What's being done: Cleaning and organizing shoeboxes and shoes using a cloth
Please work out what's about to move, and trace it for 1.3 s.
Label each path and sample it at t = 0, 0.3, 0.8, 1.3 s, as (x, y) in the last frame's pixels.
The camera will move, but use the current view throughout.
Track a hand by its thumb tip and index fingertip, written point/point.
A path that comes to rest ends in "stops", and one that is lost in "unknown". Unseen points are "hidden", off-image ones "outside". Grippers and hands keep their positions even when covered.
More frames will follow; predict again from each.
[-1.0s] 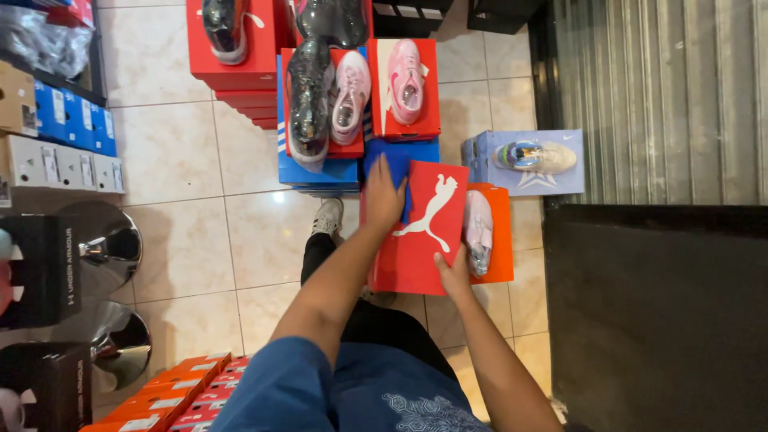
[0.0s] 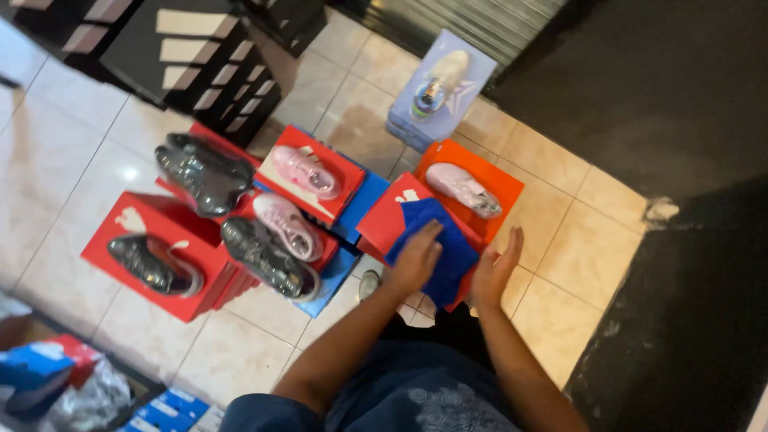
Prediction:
red Puma shoebox: (419, 238) (430, 260) (401, 259) (437, 255)
blue cloth: (437, 248) (431, 275) (445, 299) (490, 302)
left hand: (440, 246)/(440, 226) (387, 210)/(377, 196) (356, 213)/(350, 216) (386, 230)/(377, 232)
right hand: (479, 243)/(496, 225) (405, 282)/(415, 256) (451, 284)/(456, 282) (508, 297)/(507, 293)

